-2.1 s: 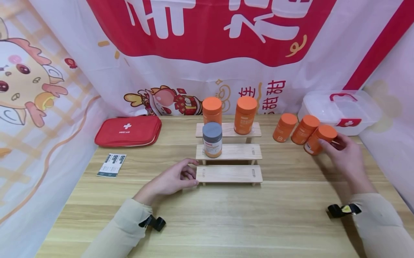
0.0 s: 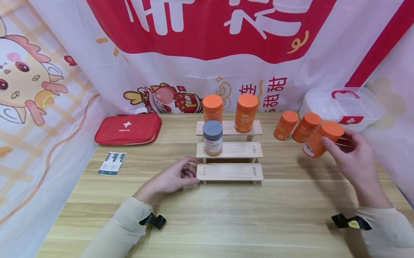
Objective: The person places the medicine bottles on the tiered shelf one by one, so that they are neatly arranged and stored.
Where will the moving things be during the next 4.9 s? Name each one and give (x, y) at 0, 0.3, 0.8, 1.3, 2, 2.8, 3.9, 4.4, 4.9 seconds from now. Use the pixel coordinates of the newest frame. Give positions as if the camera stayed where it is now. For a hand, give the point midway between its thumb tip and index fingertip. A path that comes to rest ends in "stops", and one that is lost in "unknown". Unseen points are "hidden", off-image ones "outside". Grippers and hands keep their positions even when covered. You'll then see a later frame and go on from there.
orange bottle with white label: (323, 140) (314, 138) (294, 134) (276, 131) (251, 136) (247, 138) stops
right hand: (326, 133) (317, 131) (295, 128) (276, 126) (250, 131) (246, 132) (247, 132) (262, 131) (302, 127)

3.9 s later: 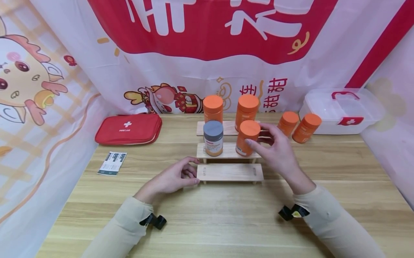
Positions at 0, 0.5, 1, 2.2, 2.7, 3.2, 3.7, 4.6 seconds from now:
orange medicine bottle: (307, 128) (307, 128) (307, 128) (306, 128) (306, 128) (306, 130) (309, 132) (309, 139)
right hand: (248, 132) (263, 132) (302, 127) (308, 121) (308, 122) (308, 123) (311, 125) (313, 135)

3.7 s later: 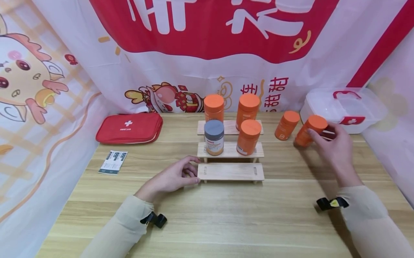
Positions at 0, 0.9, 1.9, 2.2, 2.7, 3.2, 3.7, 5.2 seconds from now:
orange medicine bottle: (310, 131) (312, 138) (271, 157) (256, 162) (233, 164) (222, 162) (216, 161) (215, 161)
right hand: (312, 125) (314, 134) (272, 155) (256, 160) (233, 163) (221, 159) (213, 159) (228, 159)

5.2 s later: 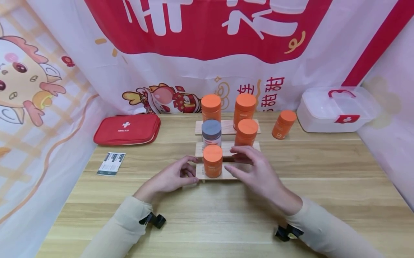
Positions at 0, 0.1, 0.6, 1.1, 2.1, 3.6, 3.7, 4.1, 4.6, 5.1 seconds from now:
orange vitamin B bottle: (283, 125) (283, 125) (283, 125) (283, 125) (284, 125) (286, 127) (287, 127) (288, 131) (287, 138) (281, 148)
right hand: (225, 158) (230, 158) (265, 148) (288, 132) (284, 118) (287, 119) (287, 120) (289, 123) (288, 131) (281, 142)

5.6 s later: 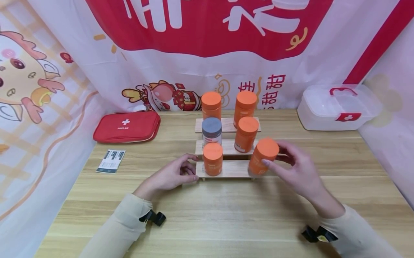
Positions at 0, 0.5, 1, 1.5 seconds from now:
orange vitamin B bottle: (263, 157) (250, 159) (247, 159) (246, 159)
right hand: (263, 152) (249, 155) (245, 155) (245, 154)

